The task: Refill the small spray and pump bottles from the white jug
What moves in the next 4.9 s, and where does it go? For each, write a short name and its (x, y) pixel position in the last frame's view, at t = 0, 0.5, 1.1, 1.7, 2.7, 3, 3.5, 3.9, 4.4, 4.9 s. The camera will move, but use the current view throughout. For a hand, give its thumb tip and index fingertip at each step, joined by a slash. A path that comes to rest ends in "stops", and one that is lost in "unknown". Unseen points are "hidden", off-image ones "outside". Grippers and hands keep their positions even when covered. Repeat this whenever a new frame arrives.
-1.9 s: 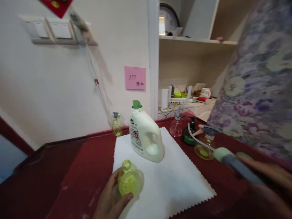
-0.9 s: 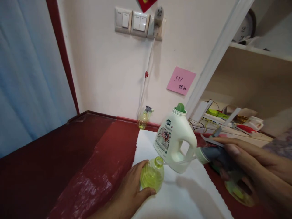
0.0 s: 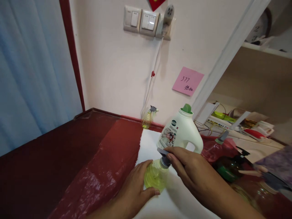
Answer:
round ribbed yellow-green bottle: (156, 176) (155, 176) (156, 176) (157, 176) (159, 179) stops
left hand: (154, 191)/(153, 162) (155, 190)/(153, 162) (155, 191)/(153, 162) (162, 185)/(157, 157) (172, 166)/(166, 158) (170, 165)/(168, 159) (173, 170)/(168, 159) (172, 168)/(167, 162) (172, 168)/(167, 162) (173, 170)/(171, 161)
right hand: (169, 156)/(165, 162) (167, 155)/(163, 157) (168, 153)/(166, 157) (171, 156)/(169, 156) (172, 158)/(168, 153) (173, 159)/(168, 153) (174, 159)/(168, 153) (174, 158)/(169, 154) (175, 158)/(169, 154) (175, 158)/(171, 156)

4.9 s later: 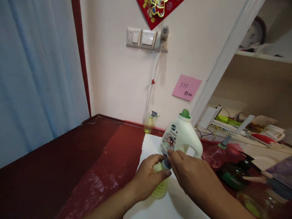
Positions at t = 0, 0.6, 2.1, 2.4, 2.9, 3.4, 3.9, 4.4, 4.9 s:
left hand: (172, 172)/(170, 164) (171, 171)/(172, 164) (172, 171)/(169, 164) (173, 170)/(170, 163) (171, 171)/(170, 161) (173, 171)/(171, 163) (176, 182)/(170, 166) (177, 180)/(168, 161) (174, 174)/(173, 165)
right hand: (175, 161)/(171, 160) (175, 162)/(169, 155) (175, 161)/(171, 157) (174, 159)/(170, 156) (174, 158)/(170, 156) (176, 159)/(170, 156) (181, 165)/(171, 159) stops

